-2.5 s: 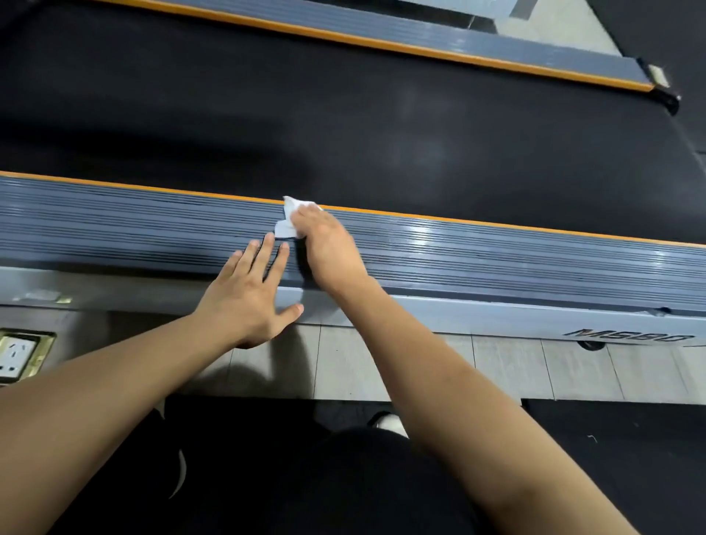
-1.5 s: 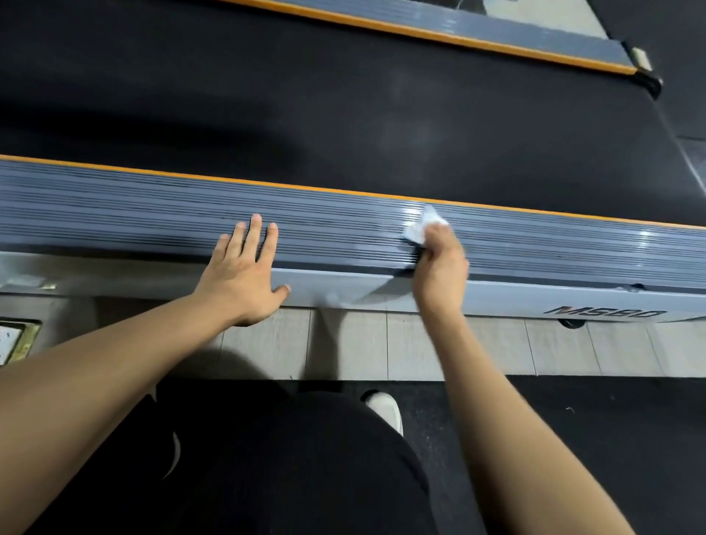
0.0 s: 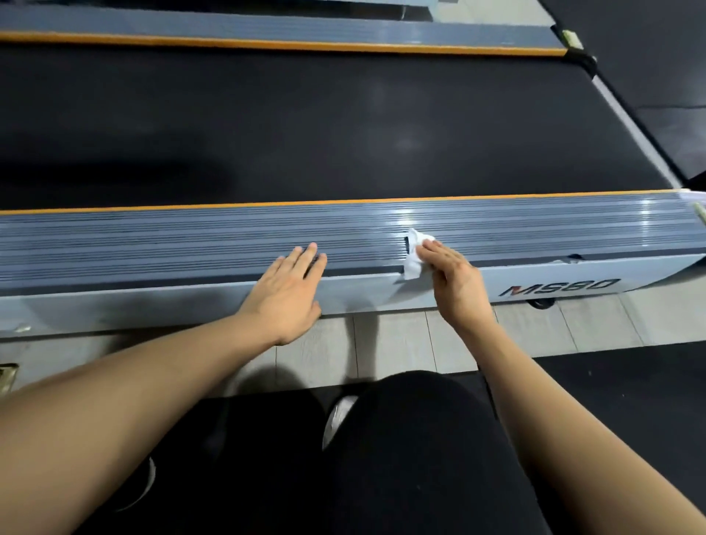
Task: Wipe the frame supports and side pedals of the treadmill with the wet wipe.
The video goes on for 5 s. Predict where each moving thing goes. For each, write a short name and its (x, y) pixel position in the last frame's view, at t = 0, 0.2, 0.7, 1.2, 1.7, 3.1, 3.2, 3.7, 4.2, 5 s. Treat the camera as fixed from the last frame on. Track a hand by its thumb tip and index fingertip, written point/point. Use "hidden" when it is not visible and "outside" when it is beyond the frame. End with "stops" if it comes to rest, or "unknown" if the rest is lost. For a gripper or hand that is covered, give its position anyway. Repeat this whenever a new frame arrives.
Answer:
white wet wipe: (416, 253) (424, 235) (305, 213) (331, 221) (411, 225) (499, 245) (500, 245) (409, 216) (528, 201) (578, 198)
left hand: (319, 296)/(320, 248) (328, 272)/(322, 232) (324, 274)/(312, 233) (322, 274)/(314, 232) (325, 275)/(313, 232) (355, 272)/(316, 230) (360, 268)/(314, 230) (384, 264)/(362, 227) (383, 260)/(358, 223) (472, 256)/(475, 222)
right hand: (439, 267)/(419, 250) (450, 243)/(429, 227) (320, 232)/(311, 212) (345, 243)/(334, 227) (418, 251)/(405, 237) (513, 271)/(500, 245) (516, 271)/(497, 250) (421, 236)/(416, 220) (529, 220)/(518, 210) (582, 219)/(569, 203)

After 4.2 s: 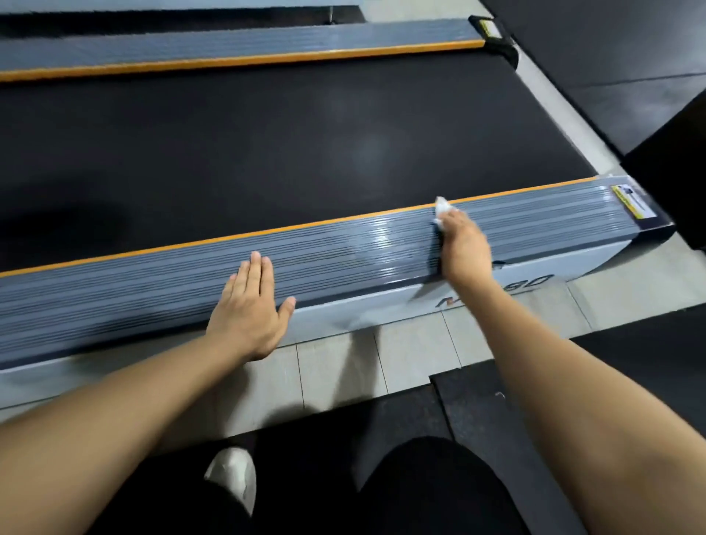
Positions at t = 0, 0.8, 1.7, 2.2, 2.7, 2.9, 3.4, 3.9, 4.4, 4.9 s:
white wet wipe: (443, 211) (497, 199) (535, 211) (425, 256) (532, 236) (470, 249) (556, 202) (542, 197) (578, 168) (601, 174)
left hand: (291, 296)/(263, 257) (387, 278)/(387, 241) (439, 258)/(442, 223) (425, 246)/(412, 228) (424, 249)/(416, 225) (424, 251)/(413, 225) (498, 237)/(494, 209) (490, 237)/(485, 214) (484, 234)/(481, 220) (486, 236)/(485, 221)
right hand: (446, 231)/(436, 220) (504, 220)/(490, 205) (544, 235)/(534, 209) (432, 278)/(419, 260) (543, 253)/(535, 229) (482, 271)/(476, 244) (555, 221)/(548, 209) (546, 213)/(542, 205) (586, 188)/(565, 171) (607, 195)/(588, 188)

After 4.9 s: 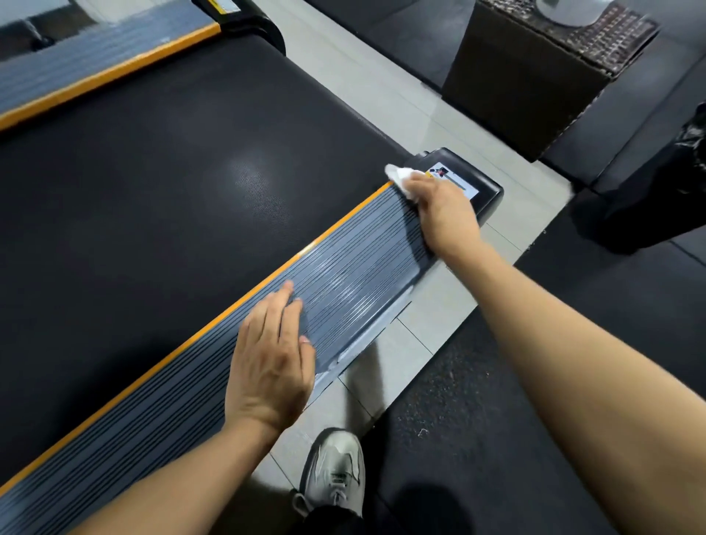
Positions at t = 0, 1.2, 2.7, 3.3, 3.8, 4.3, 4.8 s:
white wet wipe: (403, 179) (435, 214) (385, 178) (389, 174) (436, 154) (413, 158) (414, 159)
left hand: (300, 338)/(297, 305) (313, 336)/(310, 293) (367, 272)/(369, 255) (391, 233)/(393, 210) (405, 212)/(405, 199) (420, 208)/(418, 186) (413, 207)/(409, 178)
right hand: (420, 203)/(398, 198) (440, 242)/(430, 223) (402, 201)/(385, 182) (417, 183)/(394, 182) (454, 174)/(437, 160) (432, 160)/(413, 163) (438, 169)/(417, 166)

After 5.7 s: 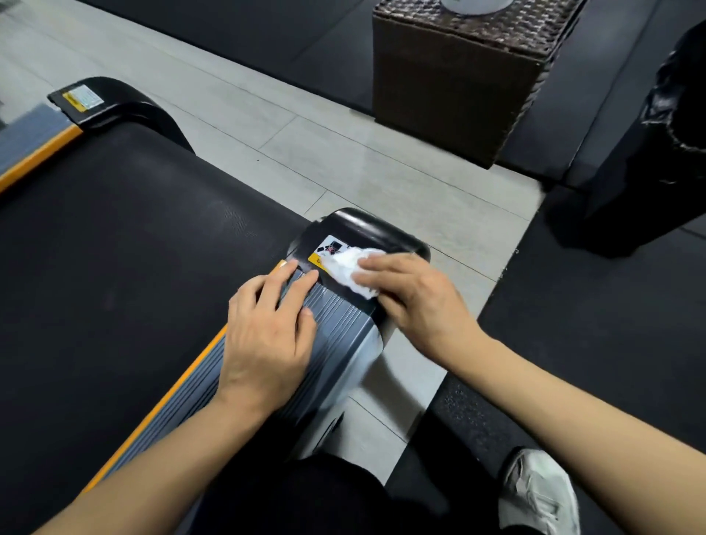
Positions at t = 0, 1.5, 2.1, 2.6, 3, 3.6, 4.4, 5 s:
white wet wipe: (352, 268) (371, 222) (363, 208) (408, 249) (415, 248) (387, 217) (419, 282) (410, 313)
left hand: (300, 308)/(307, 278) (369, 256)/(350, 226) (371, 253)/(356, 228) (378, 258)/(378, 229) stops
right hand: (377, 292)/(356, 276) (390, 229)/(382, 242) (384, 220)/(368, 211) (425, 267)/(406, 255) (429, 269)/(417, 246) (415, 237)/(393, 221) (416, 283)/(421, 272) (407, 309)/(411, 308)

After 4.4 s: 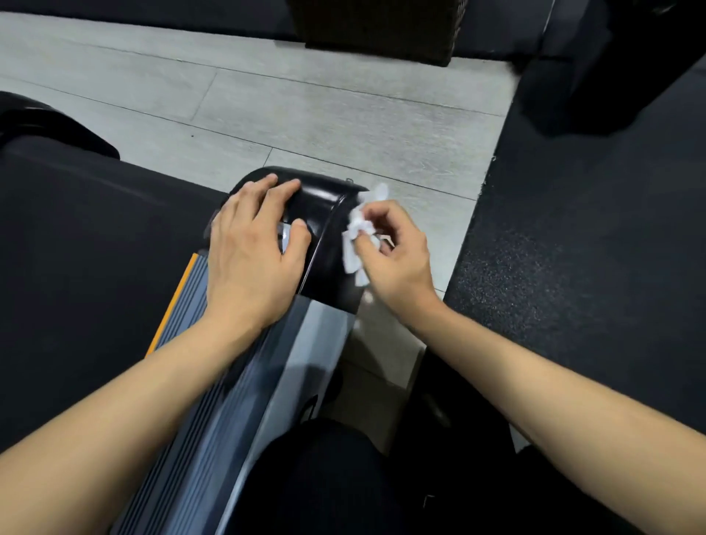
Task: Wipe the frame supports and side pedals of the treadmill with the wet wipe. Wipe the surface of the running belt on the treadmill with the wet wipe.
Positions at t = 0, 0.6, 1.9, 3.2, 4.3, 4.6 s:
white wet wipe: (361, 234) (366, 270) (264, 245) hidden hidden hidden
left hand: (295, 220)/(292, 183) (293, 218)/(292, 183) (231, 300)/(228, 257) unknown
right hand: (359, 236)/(358, 222) (362, 266)/(364, 264) (284, 260)/(268, 247) unknown

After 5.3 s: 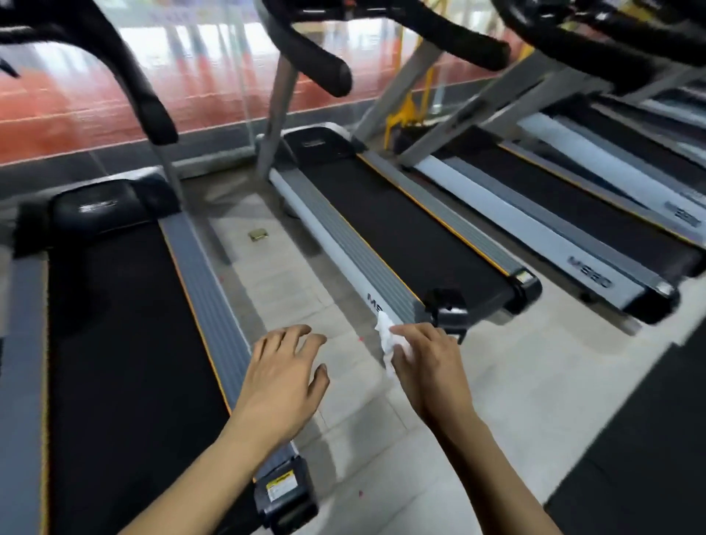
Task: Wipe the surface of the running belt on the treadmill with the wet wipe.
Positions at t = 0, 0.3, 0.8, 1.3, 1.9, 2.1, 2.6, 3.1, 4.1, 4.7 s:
white wet wipe: (388, 339) (376, 278) (313, 207) (262, 224) (224, 297) (218, 305) (205, 277) (189, 250) (169, 220) (163, 224)
left hand: (318, 368)/(316, 349) (340, 314)/(327, 305) (289, 238)/(278, 242) (256, 252)/(245, 259) (233, 315)/(224, 322) (228, 325)/(219, 330) (216, 295)/(206, 300) (197, 262)/(189, 266) (186, 242)/(174, 244) (187, 241)/(174, 243)
right hand: (402, 353)/(394, 338) (388, 286)/(379, 281) (325, 211)/(319, 211) (265, 221)/(255, 224) (224, 293)/(218, 296) (218, 302)/(212, 305) (206, 274)/(200, 277) (191, 248)/(185, 250) (170, 218)/(164, 219) (169, 221)/(161, 222)

